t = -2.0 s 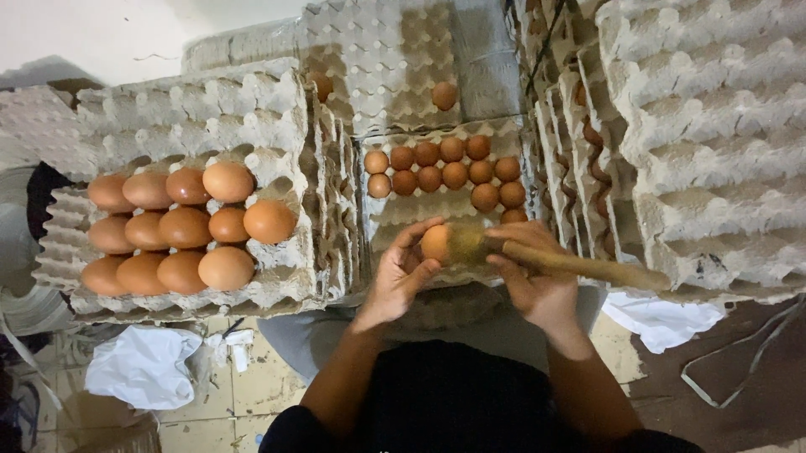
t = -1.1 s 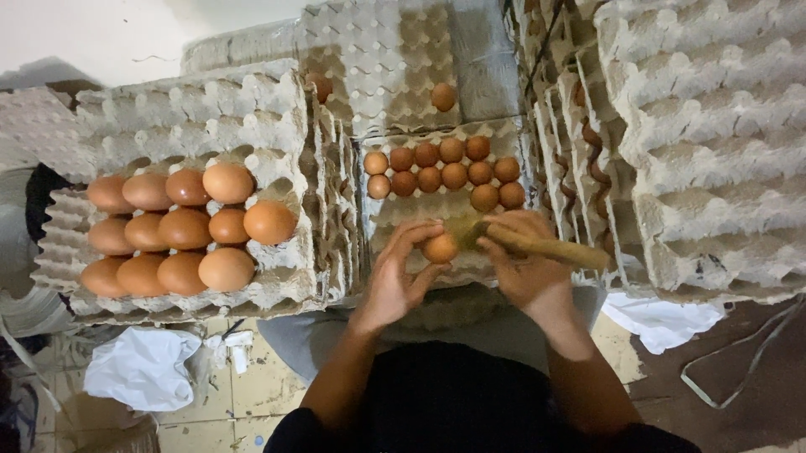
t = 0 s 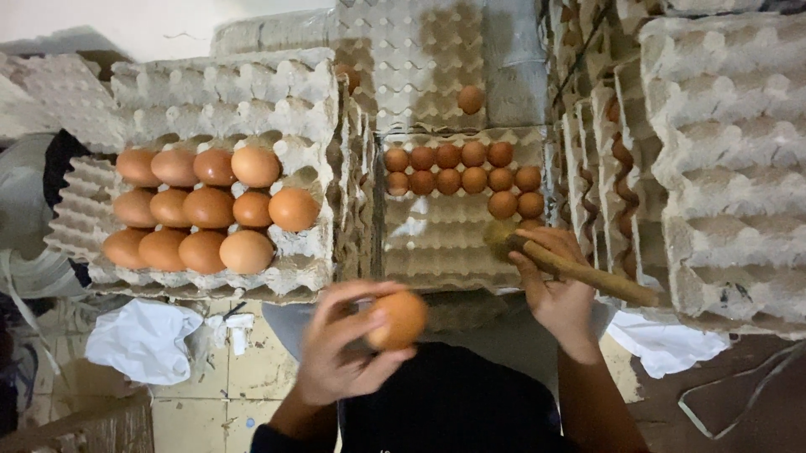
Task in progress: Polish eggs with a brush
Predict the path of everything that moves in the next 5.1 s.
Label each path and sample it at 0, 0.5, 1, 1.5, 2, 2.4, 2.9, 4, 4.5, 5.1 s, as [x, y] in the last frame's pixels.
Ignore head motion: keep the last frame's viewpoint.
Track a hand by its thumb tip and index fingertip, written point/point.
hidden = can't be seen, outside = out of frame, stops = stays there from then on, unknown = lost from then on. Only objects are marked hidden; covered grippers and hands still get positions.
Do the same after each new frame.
wooden-handled brush: [569, 267] [551, 271] [585, 282] [611, 299] [601, 300] [586, 296] [569, 287] [541, 295] [550, 290] [521, 298]
light brown egg: [398, 320] [291, 258] [299, 256] stops
light brown egg: [502, 204] [502, 204] [502, 204] [511, 196] [478, 205] [452, 219] [466, 248] [458, 250] [451, 245] [457, 241]
left hand: [409, 349]/[383, 311] [315, 261]/[283, 247] [381, 367]/[366, 333] [512, 226]/[526, 190] [468, 189]/[477, 188] [454, 231]/[446, 197] [460, 261]/[463, 222] [468, 269]/[469, 234] [441, 254]/[462, 221] [435, 235]/[462, 216]
right hand: [516, 250]/[520, 234] [497, 258]/[502, 240] [537, 252]/[544, 236] [560, 259]/[577, 247] [549, 265]/[566, 252] [535, 262]/[550, 249] [528, 253]/[528, 239] [501, 273]/[495, 255] [485, 271]/[488, 251] [489, 268]/[483, 253]

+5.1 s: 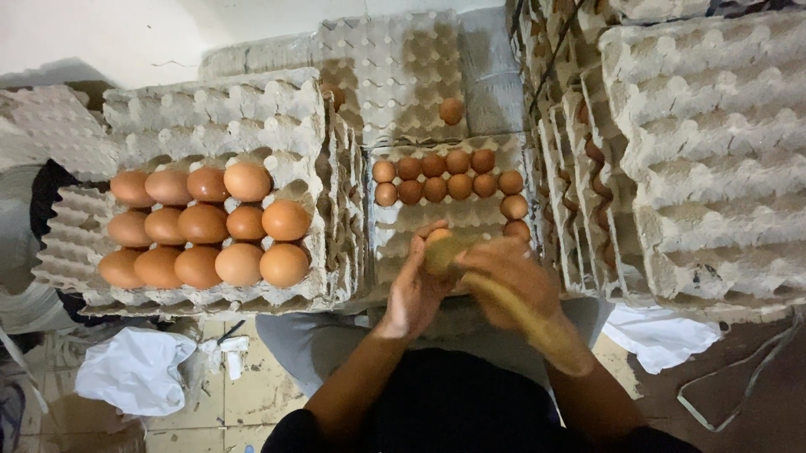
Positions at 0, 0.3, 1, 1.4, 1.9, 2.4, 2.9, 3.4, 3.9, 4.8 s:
wooden-handled brush: [504, 298] [507, 282] [499, 300] [521, 297] [551, 275] [524, 273] [539, 246] [511, 259] [516, 262] [512, 267]
light brown egg: [440, 247] [438, 252] [433, 242] [437, 245] [438, 249] [437, 247] [435, 282] [254, 183] [274, 179] [276, 182]
left hand: [417, 243]/[443, 223] [419, 242]/[445, 226] [409, 236]/[443, 224] [418, 242]/[449, 226] [442, 273]/[433, 228] [439, 265]/[440, 231] [446, 306]/[440, 258] [275, 204]/[249, 168] [279, 184]/[282, 172] [285, 187]/[297, 187]
right hand: [471, 271]/[465, 257] [469, 263]/[468, 242] [473, 285]/[464, 255] [475, 278]/[469, 267] [480, 267]/[483, 247] [472, 262]/[472, 253] [488, 236]/[498, 227] [476, 260]/[475, 247] [482, 262]/[481, 247] [479, 267]/[478, 251]

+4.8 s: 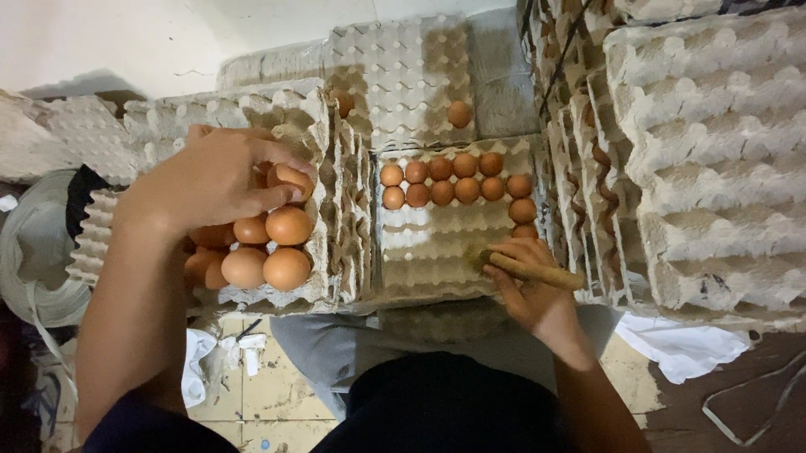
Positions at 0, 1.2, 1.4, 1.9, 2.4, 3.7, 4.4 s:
wooden-handled brush: [524, 268] [523, 275] [520, 276] [517, 275] [512, 274] [543, 310] [516, 298]
dark brown egg: [417, 195] [417, 195] [417, 195] [421, 192] [438, 222] [454, 242] [441, 239]
left hand: [296, 186]/[309, 186] [435, 229]/[425, 186] [432, 212]/[423, 178] [442, 217]/[433, 178] [421, 221]/[446, 224] [464, 266]/[460, 236] [431, 249]/[456, 230]
right hand: [489, 267]/[489, 251] [493, 272]/[498, 260] [495, 271]/[496, 262] [493, 271]/[495, 263] [493, 273]/[494, 264] [491, 288]/[488, 272] [470, 284]/[465, 271]

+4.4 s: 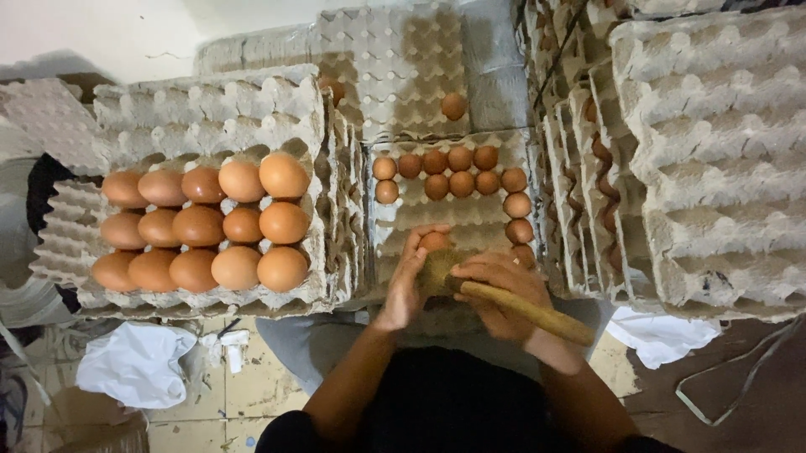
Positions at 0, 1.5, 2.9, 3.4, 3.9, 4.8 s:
wooden-handled brush: [506, 301] [528, 275] [551, 268] [531, 290] [514, 255] [495, 261]
dark brown egg: [436, 247] [439, 235] [440, 241] [439, 238] [415, 352] [77, 186]
left hand: [420, 251]/[445, 230] [427, 239]/[448, 221] [436, 253]/[437, 219] [433, 244]/[450, 226] [395, 382]/[420, 318] [88, 202]/[66, 164]
right hand: [461, 287]/[455, 274] [479, 258]/[477, 239] [486, 258]/[490, 242] [480, 270]/[473, 257] [483, 250]/[484, 234] [475, 261]/[470, 251]

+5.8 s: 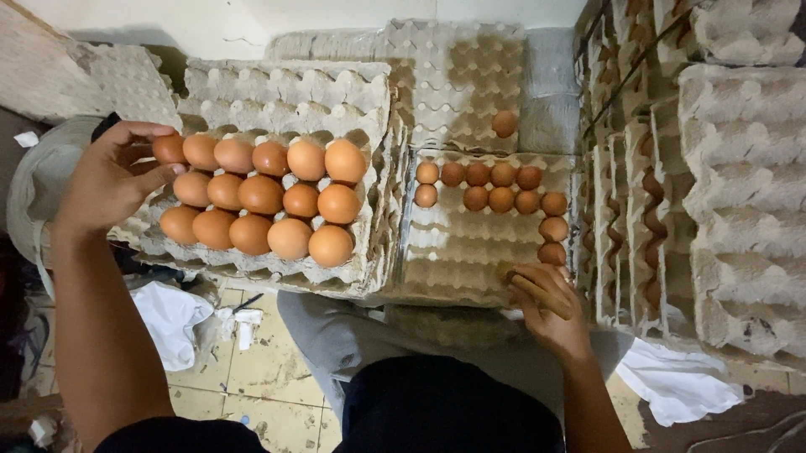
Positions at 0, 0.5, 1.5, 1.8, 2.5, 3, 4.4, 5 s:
wooden-handled brush: [535, 289] [535, 291] [528, 303] [530, 301] [526, 299] [534, 290] [561, 293] [552, 301]
brown egg: [476, 198] [476, 198] [476, 198] [482, 197] [499, 227] [494, 237] [487, 248] [483, 250]
left hand: [182, 169]/[170, 134] [173, 168]/[157, 120] [495, 218]/[494, 199] [488, 208]/[485, 198] [498, 231]/[491, 211] [506, 259]/[493, 218] [478, 238]/[496, 229] [471, 233]/[495, 229]
right hand: [517, 284]/[511, 272] [518, 285]/[515, 272] [516, 295]/[512, 284] [519, 295]/[516, 290] [517, 297]/[508, 279] [527, 286]/[517, 272] [525, 269]/[527, 250] [514, 277]/[513, 261]

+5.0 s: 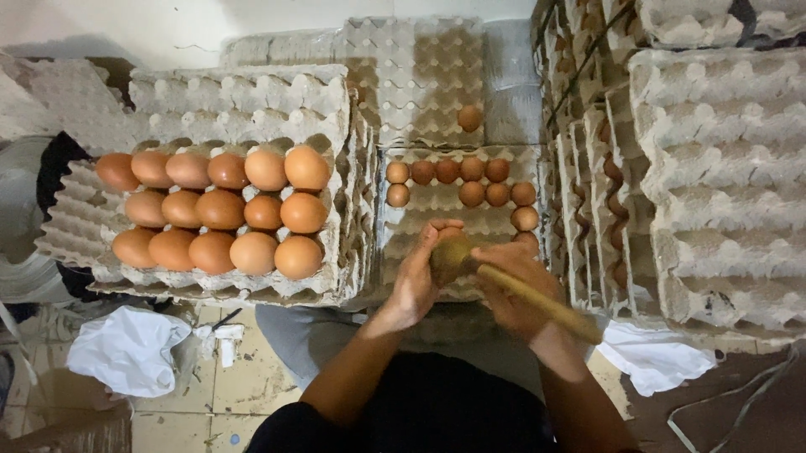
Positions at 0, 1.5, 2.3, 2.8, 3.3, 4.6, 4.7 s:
wooden-handled brush: [516, 291] [549, 280] [557, 290] [553, 258] [535, 264] [527, 274] [524, 274]
brown egg: [450, 245] [466, 243] [460, 237] [474, 292] [1, 293] [104, 213] [104, 213]
left hand: [435, 231]/[458, 224] [467, 260]/[474, 226] [451, 244]/[464, 219] [464, 302]/[475, 268] [31, 324]/outside [22, 256]/outside [128, 339]/[124, 321]
right hand: [479, 270]/[476, 255] [495, 274]/[498, 258] [495, 270]/[499, 254] [502, 242]/[514, 238] [500, 261]/[502, 250] [497, 269]/[497, 255] [496, 270]/[495, 257]

